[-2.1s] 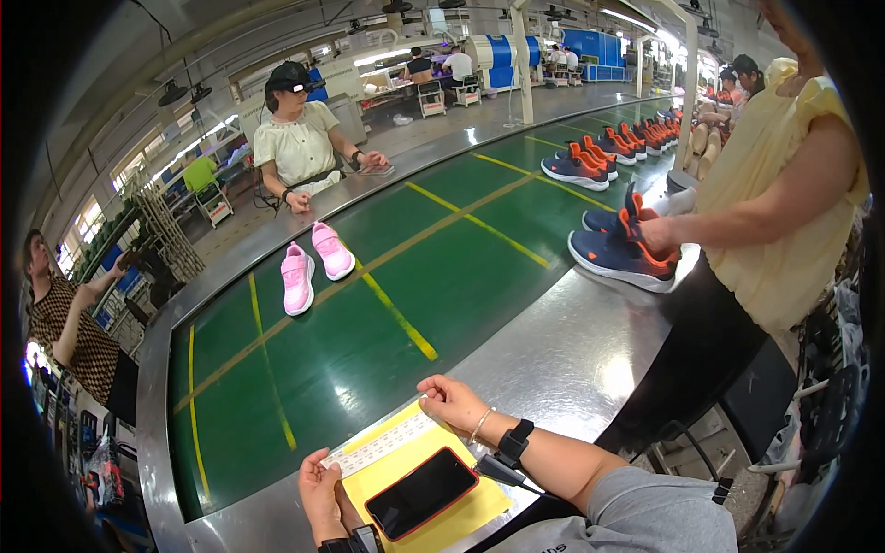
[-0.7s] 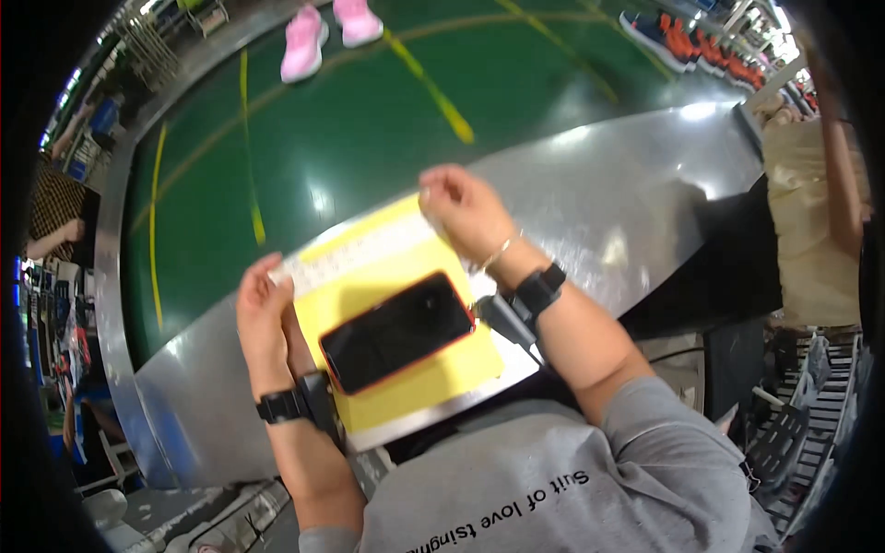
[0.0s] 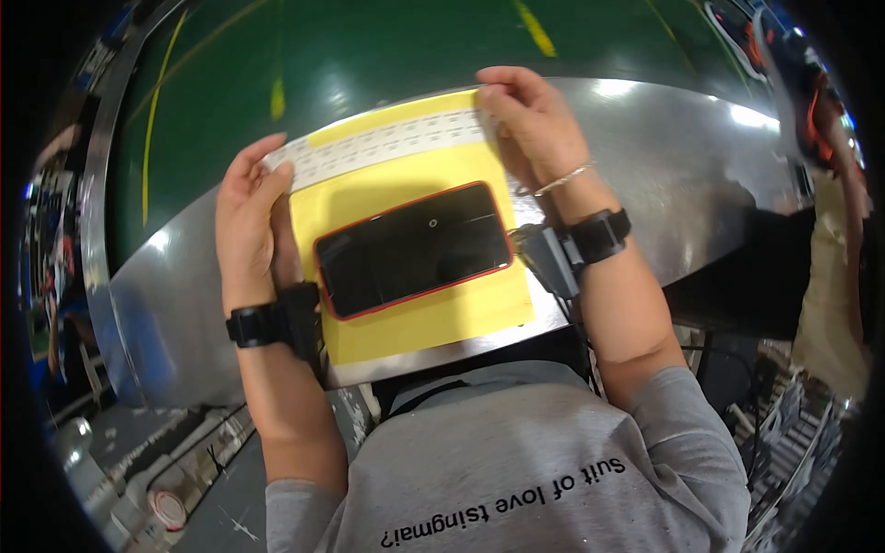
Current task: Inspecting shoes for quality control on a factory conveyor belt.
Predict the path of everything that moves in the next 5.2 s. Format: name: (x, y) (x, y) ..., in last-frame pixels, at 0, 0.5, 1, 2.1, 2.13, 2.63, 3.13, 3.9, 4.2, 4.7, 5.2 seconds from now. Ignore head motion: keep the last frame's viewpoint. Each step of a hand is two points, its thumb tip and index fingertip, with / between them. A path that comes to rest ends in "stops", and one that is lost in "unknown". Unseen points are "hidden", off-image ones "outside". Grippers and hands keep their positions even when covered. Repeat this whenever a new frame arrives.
white strip of size stickers: (383, 144) (380, 140) (374, 141) (377, 140) (376, 141) (379, 142) (377, 141) (443, 124) (471, 116) stops
left hand: (288, 168)/(282, 141) (293, 158)/(288, 133) (289, 161)/(287, 136) (287, 163)/(286, 138) (288, 162)/(286, 137) (289, 161)/(287, 137) (291, 167)/(285, 141) (355, 144)/(349, 119) (382, 125)/(379, 102) stops
right hand: (481, 93)/(480, 82) (489, 88)/(487, 77) (482, 91)/(479, 80) (478, 93)/(477, 82) (479, 93)/(479, 82) (481, 92)/(480, 82) (478, 98)/(475, 87) (536, 95)/(533, 81) (567, 88)/(564, 75) stops

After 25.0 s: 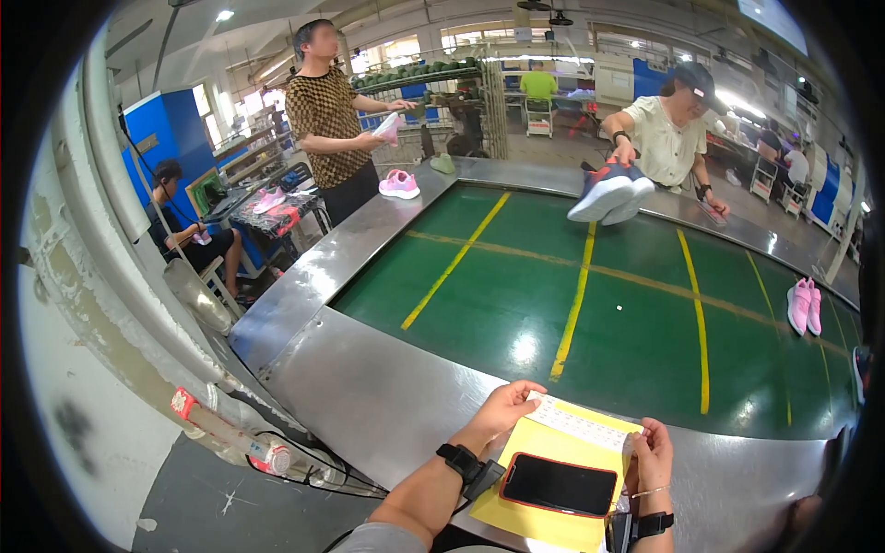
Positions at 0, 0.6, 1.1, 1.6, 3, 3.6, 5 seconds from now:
navy and orange sneaker: (602, 195) (602, 195) (602, 195) (602, 195) (491, 348) (457, 349) (461, 353)
white strip of size stickers: (577, 424) (579, 418) (580, 419) (578, 420) hidden (601, 430) (601, 430)
left hand: (540, 402)/(547, 393) (533, 396)/(536, 387) (538, 398)/(541, 391) (537, 398)/(539, 391) (447, 356)/(497, 338) (439, 384)/(485, 332) (429, 361)/(473, 329)
right hand: (634, 437)/(642, 422) (639, 421)/(646, 405) (556, 400)/(559, 392) (551, 405)/(554, 400) (547, 425)/(501, 397) (508, 395)/(512, 391) (527, 423)/(529, 403)

